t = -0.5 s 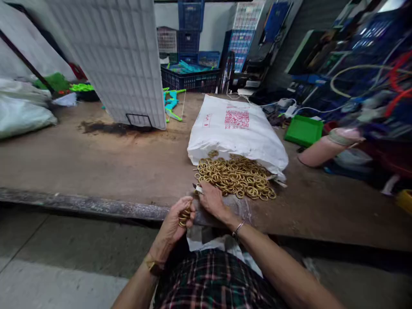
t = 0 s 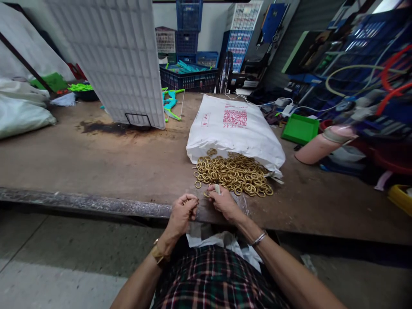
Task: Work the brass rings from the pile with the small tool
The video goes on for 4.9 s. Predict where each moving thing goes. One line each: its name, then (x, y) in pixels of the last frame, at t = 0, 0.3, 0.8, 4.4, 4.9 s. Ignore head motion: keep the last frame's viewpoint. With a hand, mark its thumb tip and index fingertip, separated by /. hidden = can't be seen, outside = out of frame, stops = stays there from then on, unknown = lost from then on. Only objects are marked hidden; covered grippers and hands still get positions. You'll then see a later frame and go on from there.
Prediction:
small white-handled snips: (216, 189) (219, 194) (224, 203) hidden hidden
brass ring: (207, 195) (209, 204) (215, 212) hidden hidden
left hand: (198, 199)/(196, 201) (206, 207)/(209, 202) (216, 209)/(215, 212) unknown
right hand: (209, 193)/(208, 192) (210, 202)/(209, 198) (214, 204)/(215, 211) unknown

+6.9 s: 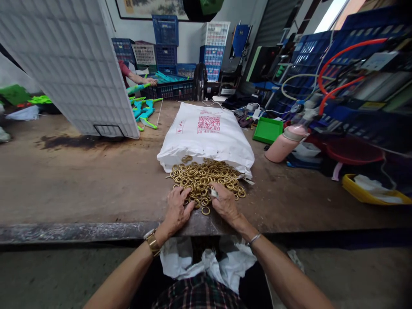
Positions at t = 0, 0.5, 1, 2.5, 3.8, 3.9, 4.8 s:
small white-handled snips: (214, 192) (196, 183) (185, 167) (170, 176) (184, 179) (188, 186) (213, 229)
brass ring: hidden hidden hidden hidden (167, 192) (175, 193) (203, 235)
left hand: (192, 202)/(191, 190) (183, 196)/(181, 187) (182, 195)/(182, 189) (176, 192)/(180, 193) (171, 193)/(168, 187) (177, 196)/(176, 192) (205, 238)/(204, 246)
right hand: (214, 194)/(208, 185) (195, 185)/(194, 178) (186, 171)/(184, 164) (174, 178)/(172, 175) (178, 180)/(179, 182) (180, 187)/(181, 189) (204, 228)/(206, 236)

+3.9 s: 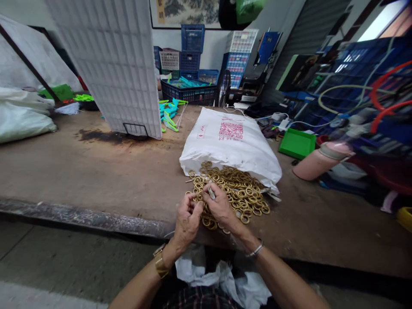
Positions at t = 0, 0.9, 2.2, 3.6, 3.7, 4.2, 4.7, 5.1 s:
small white-handled snips: (211, 193) (236, 243) (236, 236) (245, 232) (246, 232) (241, 234) (231, 243) (232, 232)
brass ring: (198, 198) (226, 248) (242, 268) hidden hidden hidden hidden hidden
brass ring: hidden hidden hidden (234, 242) (234, 243) (229, 242) (226, 240) (234, 252)
left hand: (200, 201)/(198, 197) (229, 251)/(226, 260) (242, 267)/(236, 279) (234, 246)/(236, 250) (234, 245)/(234, 250) (231, 242)/(227, 250) (228, 239)/(223, 243) (235, 252)/(229, 260)
right hand: (203, 193)/(203, 195) (226, 240)/(228, 250) (241, 245)/(234, 235) (233, 234)/(233, 235) (233, 233)/(233, 236) (229, 234)/(231, 242) (232, 244)/(227, 246) (237, 240)/(231, 234)

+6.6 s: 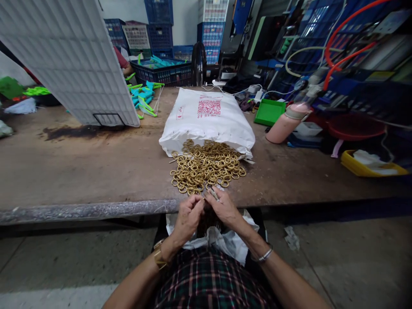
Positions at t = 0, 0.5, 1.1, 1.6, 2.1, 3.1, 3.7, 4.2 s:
small white-handled snips: (214, 194) (211, 200) (211, 195) (203, 192) (216, 195) (213, 196) (207, 203) (210, 196)
brass ring: (205, 199) (204, 197) (210, 209) hidden hidden hidden hidden hidden
brass ring: hidden hidden hidden hidden (203, 197) (203, 201) (201, 199) (207, 209)
left hand: (206, 199)/(206, 206) (206, 197)/(204, 207) (209, 208)/(209, 218) (198, 204)/(200, 204) (202, 199)/(201, 194) (203, 201)/(201, 209) (201, 199)/(200, 206) (206, 208)/(206, 218)
right hand: (205, 193)/(210, 200) (210, 200)/(208, 204) (213, 198)/(208, 194) (208, 194)/(204, 191) (206, 197)/(209, 202) (204, 198)/(206, 202) (209, 207)/(205, 208) (211, 198)/(208, 196)

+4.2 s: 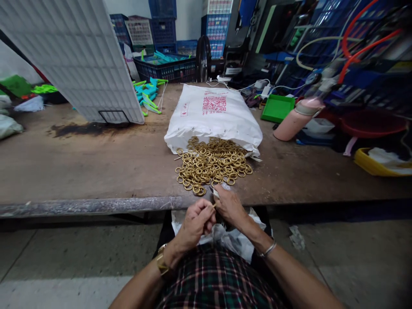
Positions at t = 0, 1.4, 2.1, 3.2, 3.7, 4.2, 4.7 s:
small white-handled snips: (215, 193) (227, 179) (230, 181) (224, 185) (225, 185) (216, 192) (221, 185)
left hand: (212, 206)/(212, 215) (212, 189)/(213, 187) (211, 189)/(216, 184) (216, 189)/(215, 194) (214, 188)/(212, 193) (214, 187)/(212, 195) (215, 189)/(213, 198)
right hand: (216, 195)/(213, 193) (219, 184)/(221, 187) (221, 186)/(224, 189) (216, 184)/(219, 193) (218, 184)/(218, 190) (220, 195)/(214, 193) (221, 186)/(219, 188)

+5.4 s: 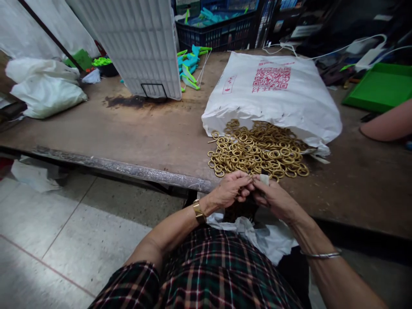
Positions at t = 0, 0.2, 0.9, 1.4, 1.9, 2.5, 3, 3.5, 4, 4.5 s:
small white-handled snips: (263, 179) (267, 178) (269, 181) (271, 184) (266, 183) (255, 189) (251, 190) (245, 173) (252, 174) (262, 182)
brass ring: (251, 179) (251, 179) (252, 180) (254, 181) (254, 186) (254, 186) (253, 188) hidden hidden hidden
handful of brass rings: hidden hidden hidden hidden hidden hidden hidden (233, 204) (228, 196) (241, 188)
left hand: (255, 178)/(250, 182) (254, 175)/(250, 182) (257, 181)/(250, 182) (257, 179)/(250, 181) (259, 184)/(251, 190) (256, 182)/(248, 189) (259, 188)/(249, 195) (242, 191)/(240, 197) (239, 183)/(237, 187) (249, 176)/(247, 174)
right hand: (249, 180)/(252, 188) (250, 178)/(253, 181) (258, 179)/(253, 179) (260, 178)/(255, 186) (255, 179)/(253, 187) (256, 192)/(248, 191) (256, 193)/(248, 189) (248, 177)/(244, 169) (251, 174)/(245, 172) (252, 178)/(250, 183)

